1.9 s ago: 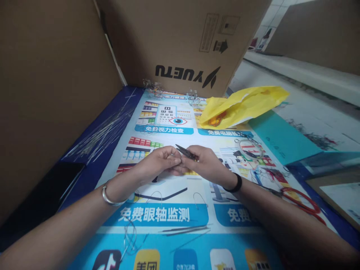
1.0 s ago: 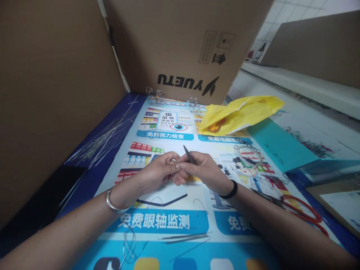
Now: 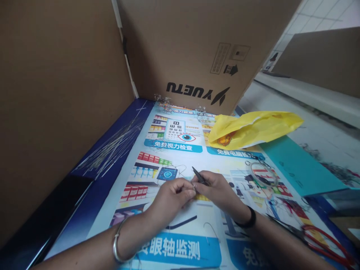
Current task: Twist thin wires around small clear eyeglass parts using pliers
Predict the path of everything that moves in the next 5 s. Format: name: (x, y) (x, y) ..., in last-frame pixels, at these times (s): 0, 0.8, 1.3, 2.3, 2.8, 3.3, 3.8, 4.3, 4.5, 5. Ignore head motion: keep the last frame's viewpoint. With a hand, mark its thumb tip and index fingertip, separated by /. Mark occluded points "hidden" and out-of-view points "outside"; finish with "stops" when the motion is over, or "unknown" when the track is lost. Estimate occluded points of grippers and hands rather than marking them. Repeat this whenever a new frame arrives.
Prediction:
yellow-handled needle-nose pliers: (204, 181) (206, 180) (208, 171) (201, 188) (202, 185) (197, 183) stops
small bent thin wire piece: (194, 187) (195, 188) (187, 169) (190, 183) (182, 171) (181, 171) (182, 172) (183, 172) stops
left hand: (196, 191)/(194, 194) (195, 189)/(191, 193) (181, 167)/(181, 171) (188, 181)/(190, 185) (177, 163)/(178, 167) (178, 167)/(178, 169) (181, 171)/(181, 172) (184, 170)/(179, 171) (185, 171)/(179, 172) (185, 171)/(182, 174)
right hand: (194, 185)/(194, 187) (193, 185)/(195, 185) (200, 173)/(197, 173) (189, 189)/(201, 197) (199, 177)/(194, 201) (190, 184)/(198, 190) (189, 186)/(197, 188) (191, 185)/(198, 185) (192, 185)/(198, 185) (194, 184)/(196, 187)

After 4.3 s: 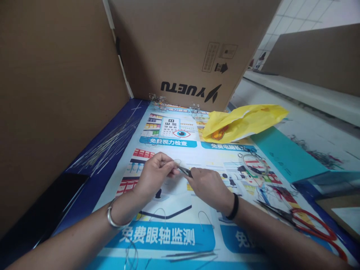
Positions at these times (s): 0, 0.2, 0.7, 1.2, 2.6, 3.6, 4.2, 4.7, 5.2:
yellow-handled needle-nose pliers: (191, 175) (191, 176) (192, 176) (194, 175) (188, 184) (187, 184) (187, 184) (191, 176) (192, 176)
right hand: (185, 177)/(193, 177) (187, 177)/(192, 178) (188, 175)/(191, 179) (187, 174)/(192, 179) (185, 180)/(186, 199) (179, 187)/(189, 201) (181, 187)/(190, 201) (188, 176)/(193, 198) (190, 173)/(192, 192)

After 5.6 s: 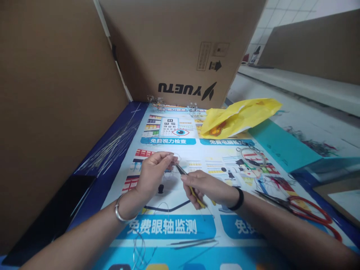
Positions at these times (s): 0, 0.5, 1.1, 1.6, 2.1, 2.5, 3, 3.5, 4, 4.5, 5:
right hand: (183, 176)/(189, 196) (181, 175)/(188, 194) (180, 176)/(188, 195) (180, 176)/(187, 194) (180, 182)/(191, 197) (183, 178)/(190, 196) (181, 175)/(190, 191) (181, 175)/(190, 191) (182, 183)/(191, 196) (183, 183)/(193, 199) (181, 177)/(190, 191)

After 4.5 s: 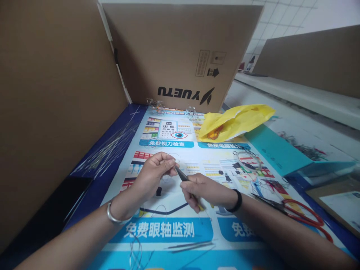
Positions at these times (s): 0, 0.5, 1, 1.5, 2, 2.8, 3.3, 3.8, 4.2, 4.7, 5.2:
yellow-handled needle-nose pliers: (186, 179) (186, 179) (186, 178) (186, 181) (189, 185) (186, 176) (187, 178) (189, 183) (192, 174) (189, 176) (188, 176)
small bent thin wire piece: (175, 164) (176, 164) (176, 164) (176, 167) (176, 171) (177, 165) (177, 166) (176, 174) (177, 169) (175, 167) (175, 167)
left hand: (175, 161)/(174, 163) (175, 161)/(173, 161) (176, 162)/(174, 162) (175, 165)/(174, 166) (177, 170)/(176, 171) (177, 162)/(175, 162) (177, 163)/(175, 164) (170, 174)/(176, 179) (173, 165)/(175, 167) (173, 167)/(174, 169) (175, 167)/(176, 171)
right hand: (181, 185)/(191, 201) (179, 179)/(188, 194) (180, 178)/(187, 193) (181, 185)/(193, 199) (184, 189)/(197, 196) (182, 179)/(192, 192) (182, 181)/(192, 192) (186, 186)/(195, 192) (184, 173)/(189, 181) (181, 176)/(188, 184) (181, 176)/(184, 182)

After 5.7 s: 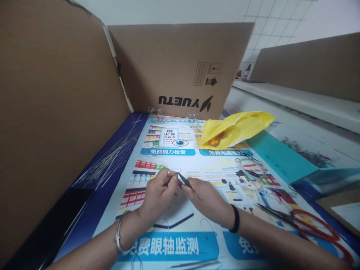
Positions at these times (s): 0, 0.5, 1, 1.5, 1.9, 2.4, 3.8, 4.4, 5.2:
yellow-handled needle-nose pliers: (190, 185) (189, 186) (192, 189) (191, 193) (192, 187) (197, 181) (190, 181) (190, 182) (192, 184)
left hand: (176, 178)/(178, 178) (175, 178)/(178, 180) (173, 179)/(176, 184) (168, 179)/(172, 182) (170, 171)/(171, 174) (170, 168)/(170, 170) (173, 179)/(175, 179) stops
right hand: (183, 185)/(185, 192) (183, 186)/(186, 191) (186, 193)/(195, 198) (188, 197)/(198, 201) (184, 188)/(188, 196) (185, 185)/(186, 188) (182, 181)/(187, 185) (180, 182)/(187, 185) (184, 186)/(192, 189)

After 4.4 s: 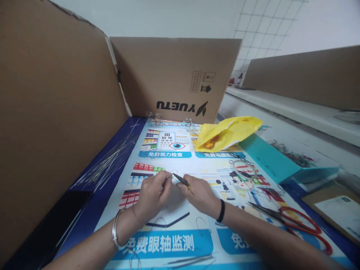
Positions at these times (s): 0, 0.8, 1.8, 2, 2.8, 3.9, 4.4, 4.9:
small bent thin wire piece: (173, 180) (172, 180) (173, 178) (174, 180) (176, 178) (178, 181) (180, 187) (183, 190)
left hand: (169, 179)/(171, 180) (168, 178)/(170, 181) (166, 176)/(163, 178) (168, 177)/(164, 179) (173, 177)/(174, 181) (176, 175)/(177, 179) (181, 182)/(181, 190) (184, 186)/(183, 193)
right hand: (177, 183)/(184, 186) (181, 187)/(189, 190) (185, 184)/(191, 180) (184, 184)/(191, 181) (184, 182)/(191, 181) (181, 182)/(188, 190) (182, 185)/(190, 187) (183, 189)/(192, 190)

